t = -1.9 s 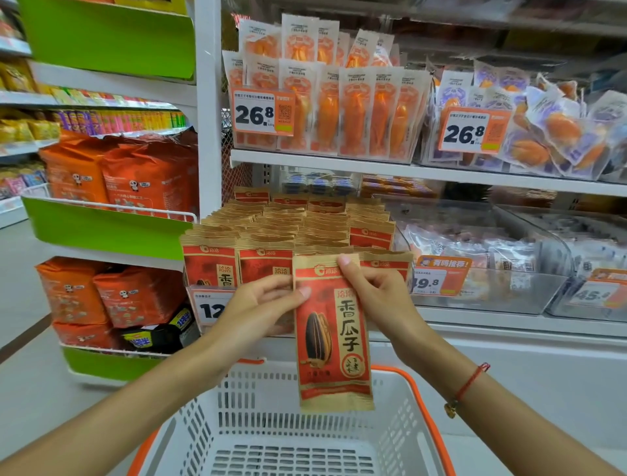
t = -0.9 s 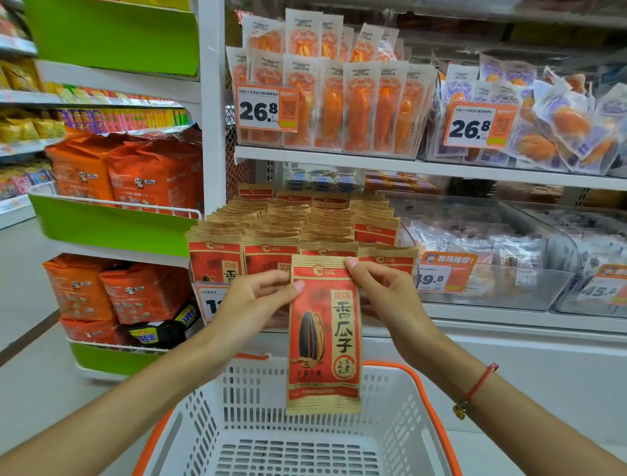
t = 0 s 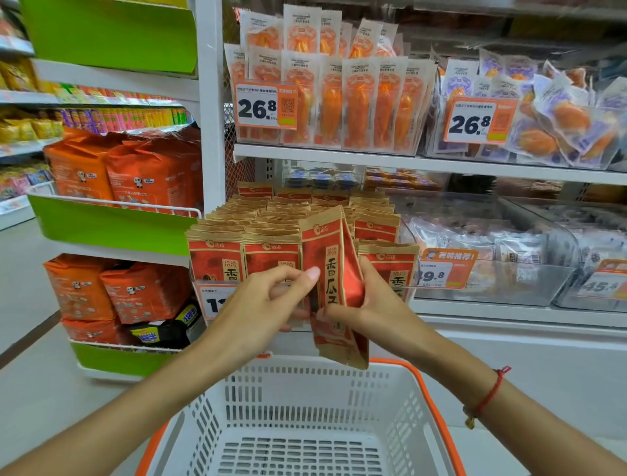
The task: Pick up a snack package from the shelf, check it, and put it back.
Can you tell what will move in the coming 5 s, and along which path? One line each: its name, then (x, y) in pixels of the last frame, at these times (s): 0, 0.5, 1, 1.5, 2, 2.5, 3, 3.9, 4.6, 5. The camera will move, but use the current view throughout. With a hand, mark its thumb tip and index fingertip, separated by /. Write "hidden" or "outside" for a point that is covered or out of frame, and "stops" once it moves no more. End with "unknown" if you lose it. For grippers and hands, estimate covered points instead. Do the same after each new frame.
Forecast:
red and tan sunflower seed packet: (334, 287) (310, 280) (332, 305) (341, 306) (297, 257) (312, 247) (375, 171) (382, 201) (382, 240) (385, 239)
left hand: (324, 271)/(322, 276) (304, 259)/(319, 261) (306, 283)/(318, 278) (324, 292)/(329, 280) (282, 259)/(281, 245) (319, 274)/(313, 250) (356, 192)/(350, 174) (366, 191)/(357, 191) (358, 217)/(368, 223) (358, 219)/(362, 235)
right hand: (314, 312)/(326, 267) (302, 314)/(325, 278) (352, 248)/(369, 269) (361, 248)/(375, 266) (328, 295)/(329, 253) (309, 308)/(331, 233) (407, 218)/(380, 198) (404, 187)/(393, 185) (392, 234)/(389, 233) (398, 215)/(394, 214)

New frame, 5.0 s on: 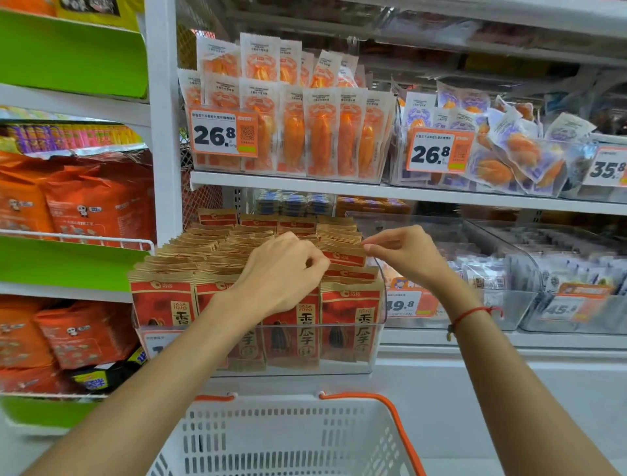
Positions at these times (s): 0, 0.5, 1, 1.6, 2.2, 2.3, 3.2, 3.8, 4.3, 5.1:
red and tan sunflower seed packet: (343, 257) (343, 254) (340, 211) (276, 241) (277, 339) (272, 344) (299, 359) (283, 368) (267, 346) (269, 312)
left hand: (321, 252)/(326, 268) (313, 249)/(328, 258) (324, 224)/(315, 195) (250, 229)/(263, 228) (257, 321)/(266, 309) (253, 310)/(257, 296) (284, 317)/(285, 313) (267, 328)/(273, 324) (241, 308)/(248, 303) (244, 309)/(234, 289)
right hand: (363, 245)/(360, 244) (361, 244)/(363, 245) (377, 181)/(371, 176) (324, 231)/(310, 235) (274, 296)/(272, 296) (272, 295)/(270, 298) (325, 275)/(310, 303) (301, 307)/(293, 318) (287, 389)/(270, 365) (289, 328)/(268, 301)

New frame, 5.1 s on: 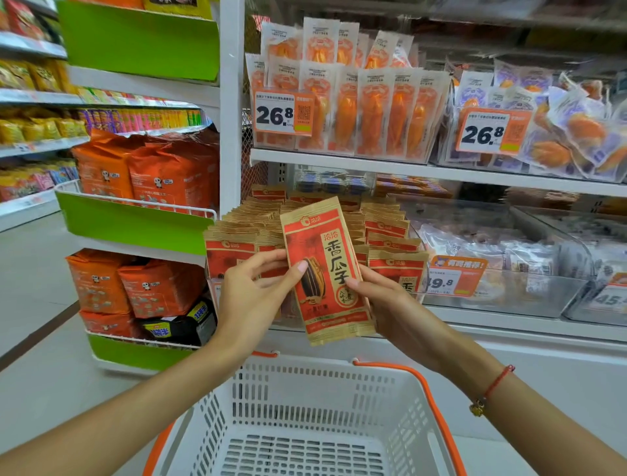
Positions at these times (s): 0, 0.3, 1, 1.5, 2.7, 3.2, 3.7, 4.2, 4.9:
red and tan sunflower seed packet: (325, 271) (325, 246) (342, 299) (319, 272) (346, 230) (384, 161) (384, 189) (392, 206) (390, 232)
left hand: (306, 265)/(295, 250) (348, 260)/(315, 229) (333, 281)/(335, 262) (311, 263)/(311, 246) (332, 241)/(322, 222) (371, 185)/(357, 170) (362, 184)/(367, 172) (381, 200)/(375, 206) (387, 217)/(380, 219)
right hand: (345, 284)/(323, 263) (320, 286)/(320, 240) (370, 254)/(372, 247) (338, 282)/(344, 258) (382, 240)/(350, 253) (407, 185)/(404, 163) (404, 214)/(400, 204) (402, 204)/(400, 196) (398, 232)/(403, 235)

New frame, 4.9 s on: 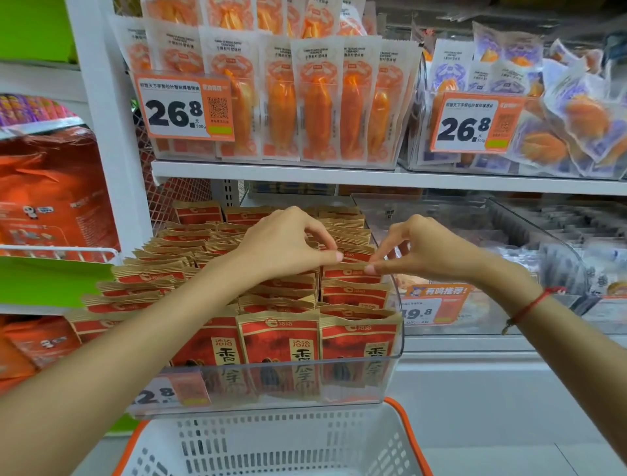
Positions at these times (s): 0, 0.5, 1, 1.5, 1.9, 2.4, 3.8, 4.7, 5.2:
red and tan sunflower seed packet: hidden (350, 254) (353, 219) (298, 190) (219, 388) (232, 457) (206, 368) (185, 367) (201, 394)
left hand: (347, 249)/(338, 249) (334, 232)/(336, 232) (337, 199)/(331, 191) (234, 147)/(232, 119) (159, 336)/(173, 298) (203, 388)/(216, 365) (154, 334)/(174, 311) (153, 369)/(164, 329) (194, 397)/(216, 346)
right hand: (362, 269)/(369, 270) (370, 249)/(370, 250) (377, 208)/(373, 188) (329, 176)/(312, 164) (233, 350)/(230, 360) (261, 346)/(254, 376) (270, 436)/(229, 372) (202, 475)/(205, 402) outside/(224, 382)

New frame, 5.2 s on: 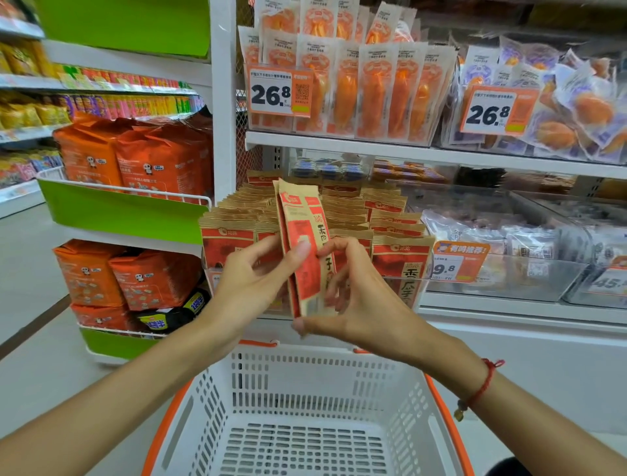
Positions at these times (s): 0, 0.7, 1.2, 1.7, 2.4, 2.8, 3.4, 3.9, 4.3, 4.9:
red and tan sunflower seed packet: (306, 253) (340, 285) (338, 285) (302, 253) (313, 246) (341, 246) (383, 139) (383, 166) (388, 167) (392, 206)
left hand: (307, 246)/(314, 229) (326, 273)/(323, 261) (322, 269)/(320, 257) (283, 241)/(283, 234) (325, 255)/(315, 239) (309, 243)/(310, 223) (357, 161)/(348, 145) (360, 168)/(362, 156) (372, 159)/(370, 162) (381, 187)/(388, 182)
right hand: (291, 322)/(316, 253) (369, 224)/(379, 239) (367, 226)/(376, 236) (331, 282)/(328, 218) (303, 295)/(327, 238) (368, 265)/(333, 248) (414, 141)/(396, 123) (403, 172)/(391, 160) (401, 164)/(401, 160) (397, 208)/(396, 208)

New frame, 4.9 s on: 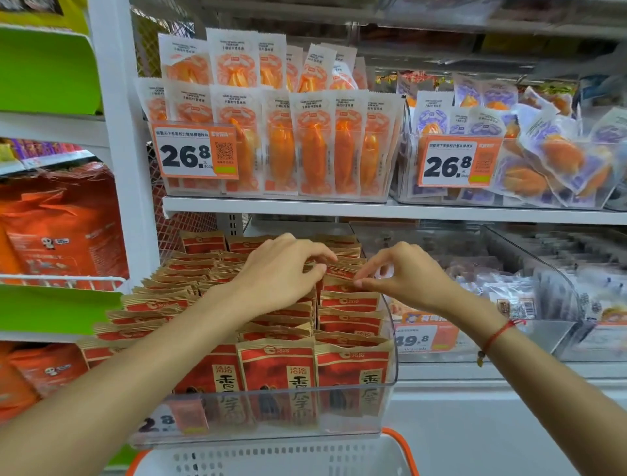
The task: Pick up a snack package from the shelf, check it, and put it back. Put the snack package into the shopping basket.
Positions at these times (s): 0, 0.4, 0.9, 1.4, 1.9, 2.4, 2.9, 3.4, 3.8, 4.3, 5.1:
red and tan sunflower seed packet: hidden (332, 271) (340, 273) (346, 256) (337, 230) outside outside outside outside outside outside
left hand: (330, 260)/(340, 250) (322, 267)/(319, 278) (328, 259)/(333, 251) (341, 243)/(332, 222) (313, 177)/(322, 150) (180, 406)/(200, 380) (165, 452)/(190, 421) (176, 473)/(186, 436) outside outside outside
right hand: (352, 281)/(352, 280) (333, 283)/(335, 280) (345, 275)/(354, 267) (367, 235)/(366, 232) (371, 134)/(366, 138) (247, 398)/(244, 354) (247, 434)/(245, 427) (254, 427)/(244, 391) outside outside outside

